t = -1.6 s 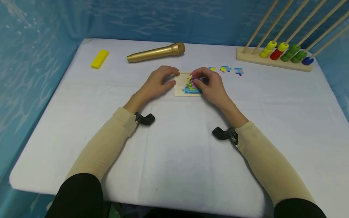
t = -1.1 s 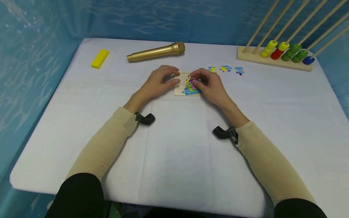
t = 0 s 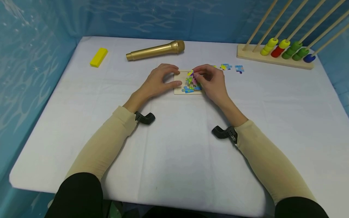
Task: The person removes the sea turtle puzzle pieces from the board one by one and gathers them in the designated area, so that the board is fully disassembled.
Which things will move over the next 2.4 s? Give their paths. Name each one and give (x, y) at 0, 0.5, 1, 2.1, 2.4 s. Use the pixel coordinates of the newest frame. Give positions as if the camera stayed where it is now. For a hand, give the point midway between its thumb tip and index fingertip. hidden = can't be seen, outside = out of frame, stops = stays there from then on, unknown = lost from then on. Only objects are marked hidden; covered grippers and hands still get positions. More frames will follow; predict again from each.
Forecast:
yellow, green and purple puzzle piece: (190, 78) (190, 78) (190, 77) (190, 76) (203, 72)
right hand: (199, 72) (198, 74) (198, 75) (199, 74) (212, 71)

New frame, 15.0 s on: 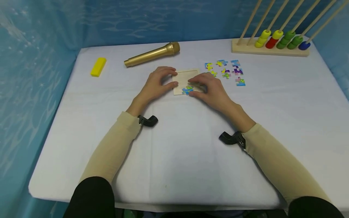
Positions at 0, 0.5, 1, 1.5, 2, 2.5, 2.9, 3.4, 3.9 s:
blue and green edge puzzle piece: (188, 90) (187, 90) (189, 92) (190, 92) (220, 85) (230, 84) stops
right hand: (195, 88) (192, 91) (193, 93) (193, 92) (223, 85) (234, 84) (235, 82) (231, 83) (224, 86)

